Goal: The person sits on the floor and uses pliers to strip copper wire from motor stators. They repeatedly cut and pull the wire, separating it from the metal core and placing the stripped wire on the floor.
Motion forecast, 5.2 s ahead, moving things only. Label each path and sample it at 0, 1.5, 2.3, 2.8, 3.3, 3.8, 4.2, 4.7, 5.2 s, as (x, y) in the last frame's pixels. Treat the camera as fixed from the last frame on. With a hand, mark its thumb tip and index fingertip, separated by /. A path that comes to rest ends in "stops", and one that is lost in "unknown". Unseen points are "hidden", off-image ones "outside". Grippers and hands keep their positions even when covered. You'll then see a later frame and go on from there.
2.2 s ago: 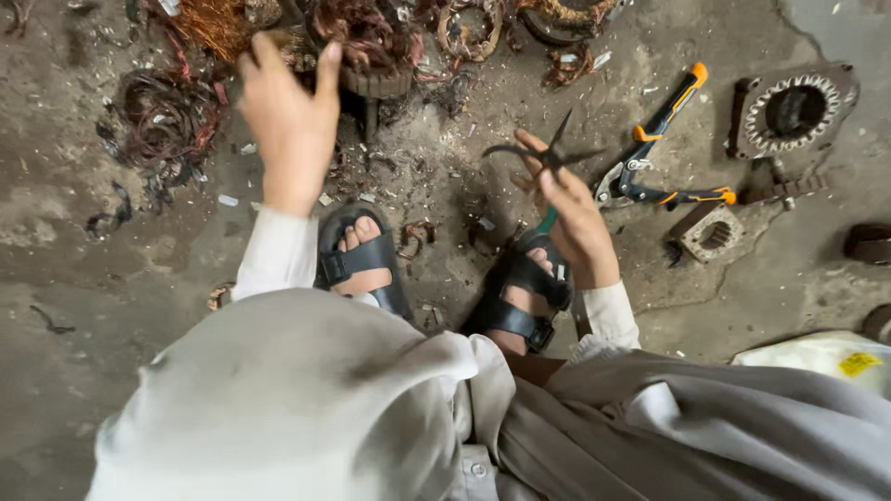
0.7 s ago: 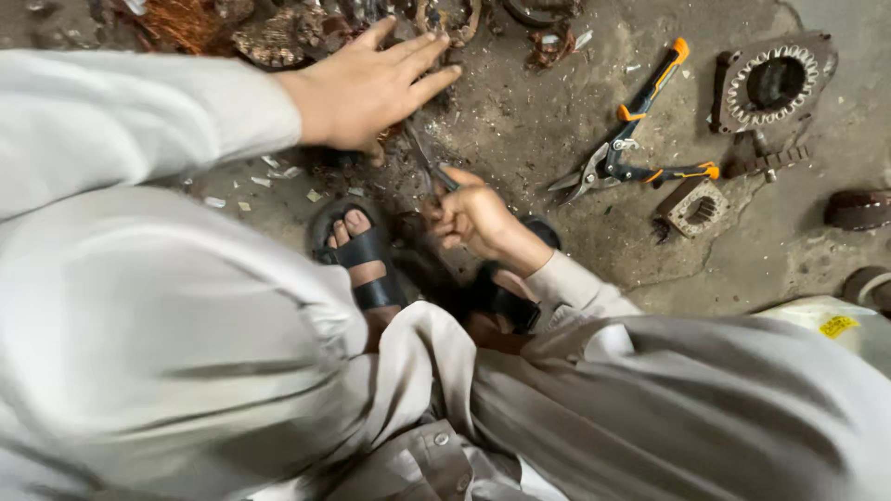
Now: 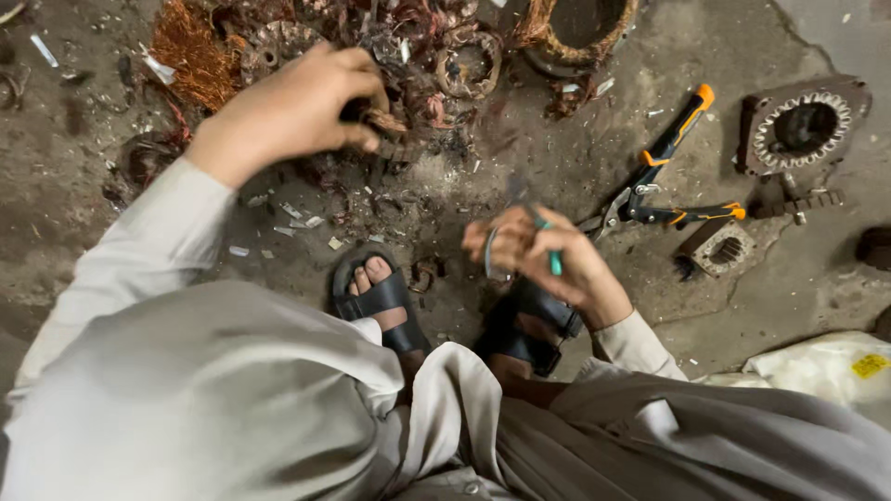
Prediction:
green-handled needle-nose pliers: (521, 212) (500, 200) (501, 163) (507, 172) (504, 162) (495, 183) (520, 175) (507, 158) (551, 172)
rusty round stator with shaft: (373, 109) (423, 120) (439, 101) (446, 102) (443, 103) (442, 104) (430, 118) (431, 114) (419, 122)
left hand: (376, 157)/(379, 95) (459, 101)/(447, 89) (461, 73)/(449, 88) (455, 73)/(450, 89) (453, 70)/(438, 88) (446, 65)/(438, 84) (454, 118)/(439, 104) (442, 121)/(429, 117) (417, 107)/(412, 108)
right hand: (535, 245)/(506, 223) (526, 262)/(504, 236) (542, 211)/(522, 175) (538, 211)/(520, 184) (541, 207)/(524, 179) (522, 228)/(506, 209) (553, 210)/(534, 180) (556, 185)/(532, 170) (542, 244)/(530, 215)

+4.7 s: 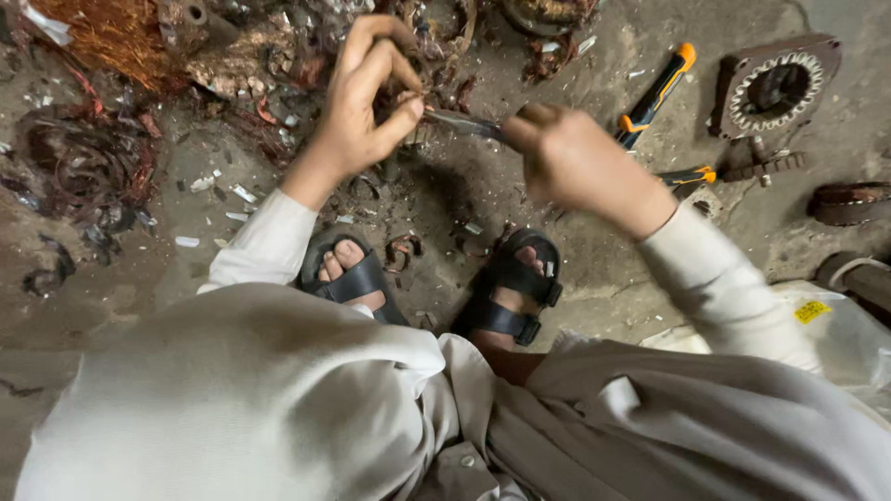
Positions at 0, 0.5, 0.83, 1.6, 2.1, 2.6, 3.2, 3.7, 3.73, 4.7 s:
green-handled needle-nose pliers: (483, 129) (529, 145) (511, 194) (485, 175) (498, 178) (633, 128) (544, 183) (545, 197) (550, 193) (515, 179)
rusty round stator with shaft: (400, 81) (386, 90) (428, 121) (432, 114) (436, 124) (437, 114) (437, 134) (474, 142) (470, 143) (480, 124)
left hand: (412, 90)/(398, 85) (384, 73)/(377, 74) (431, 134)/(451, 95) (406, 100)/(432, 91) (416, 98)/(433, 91) (430, 101)/(440, 95) (443, 157)/(448, 108) (490, 151)/(487, 123) (486, 160)/(485, 125) (495, 145)/(502, 100)
right hand: (534, 158)/(509, 142) (521, 220)/(508, 191) (535, 240)/(521, 205) (520, 210)/(504, 195) (533, 214)/(511, 178) (586, 206)/(583, 176) (554, 257)/(530, 221) (575, 244)/(562, 204) (580, 240)/(566, 199) (552, 229)/(521, 206)

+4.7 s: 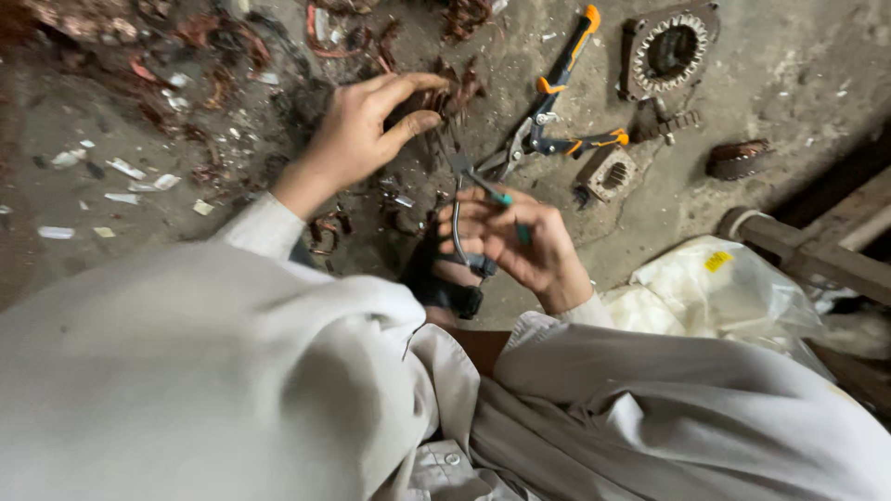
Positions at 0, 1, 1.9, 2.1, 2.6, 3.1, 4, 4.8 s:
green-handled needle-nose pliers: (461, 166) (459, 151) (508, 140) (520, 155) (497, 183) (497, 151) (482, 169) (460, 176)
rusty round stator with shaft: (418, 109) (424, 112) (442, 137) (442, 132) (418, 128) (398, 124) (422, 134) (418, 137)
left hand: (437, 131)/(439, 81) (419, 155)/(438, 71) (437, 174)/(454, 89) (435, 171)/(451, 92) (432, 176)/(445, 108) (426, 168)/(413, 115) (443, 163)/(427, 83) (430, 176)/(411, 122)
right hand: (504, 215)/(470, 193) (446, 175)/(471, 193) (549, 149)/(541, 117) (539, 181)/(535, 155) (545, 221)/(504, 178) (557, 199)/(513, 178) (506, 193)/(506, 179) (458, 202)/(453, 196)

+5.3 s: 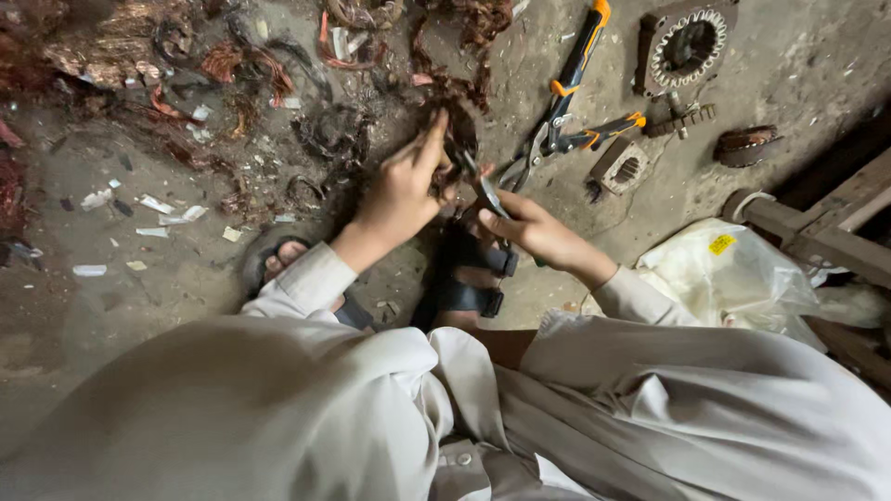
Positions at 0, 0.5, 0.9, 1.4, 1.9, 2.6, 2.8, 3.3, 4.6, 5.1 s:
green-handled needle-nose pliers: (486, 192) (471, 154) (490, 232) (465, 197) (478, 182) (537, 127) (530, 175) (504, 168) (493, 119) (537, 104)
rusty round stator with shaft: (445, 153) (450, 152) (431, 141) (442, 166) (455, 131) (491, 101) (481, 118) (430, 99) (460, 124) (482, 124)
left hand: (450, 182)/(441, 120) (460, 182)/(458, 121) (433, 138)/(434, 130) (453, 174)/(459, 155) (479, 129)/(482, 121) (517, 104)/(500, 80) (501, 113)/(473, 109) (455, 106)/(447, 76) (471, 155)/(452, 62) (492, 133)/(489, 82)
right hand: (481, 218)/(478, 203) (500, 183)/(505, 163) (497, 277)/(466, 248) (486, 245)/(452, 230) (487, 202)/(482, 215) (563, 179)/(585, 145) (543, 227)/(542, 210) (531, 222)/(510, 210) (517, 170)/(509, 155) (549, 176)/(546, 132)

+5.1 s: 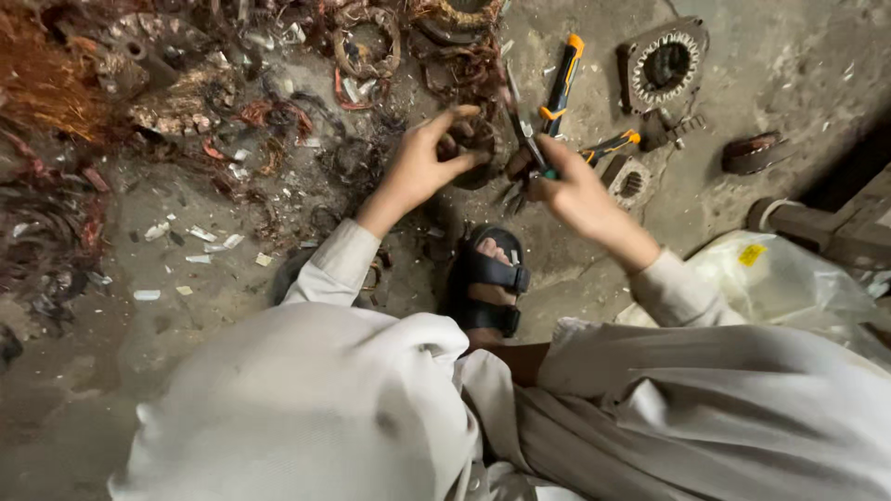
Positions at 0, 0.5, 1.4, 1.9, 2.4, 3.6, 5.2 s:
green-handled needle-nose pliers: (525, 129) (516, 185) (509, 197) (504, 208) hidden (454, 213) (469, 218)
rusty round stator with shaft: (471, 150) (458, 175) (458, 179) (456, 174) (433, 210) hidden (599, 145)
coiled bundle of dark copper wire: (45, 223) (45, 223) (45, 223) (45, 223) (45, 223) outside outside
left hand: (480, 156)/(471, 111) (465, 170)/(472, 133) (349, 154)/(329, 110) (445, 188)/(453, 156) (401, 266)/(406, 236) (37, 251)/outside outside
right hand: (539, 188)/(530, 148) (545, 231)/(518, 222) (535, 245)/(527, 227) (511, 235)/(510, 213) (448, 221)/(418, 189) (598, 124)/(600, 122) (469, 226)/(473, 205)

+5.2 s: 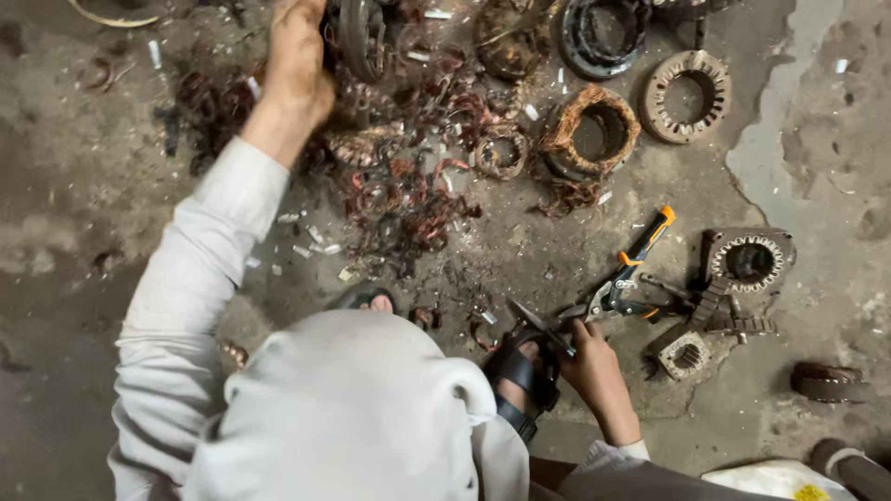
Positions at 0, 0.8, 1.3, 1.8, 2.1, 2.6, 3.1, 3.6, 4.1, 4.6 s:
green-handled needle-nose pliers: (554, 334) (553, 284) (516, 272) (530, 278) (510, 273) (522, 287) (535, 292) (557, 311) (529, 302) (519, 321)
dark round stator with copper windings: (362, 35) (480, 191) (491, 192) (498, 218) (486, 227) (512, 249) (514, 233) (533, 260) (511, 268) (495, 266)
left hand: outside (511, 181)/(482, 151) (515, 194)/(491, 174) (505, 222)/(491, 204) (510, 208)/(485, 195) (529, 237)/(511, 219) (521, 215)/(508, 211) (525, 256)/(506, 242) (529, 246)/(512, 240) (490, 229)/(482, 235)
right hand: (557, 342)/(568, 326) (556, 305)/(572, 305) (526, 293)/(545, 273) (532, 298)/(547, 296) (500, 286)/(516, 264) (518, 301)/(518, 293) (527, 303)/(531, 305) (540, 321)/(540, 314) (532, 315)/(534, 309) (542, 385)/(521, 344)

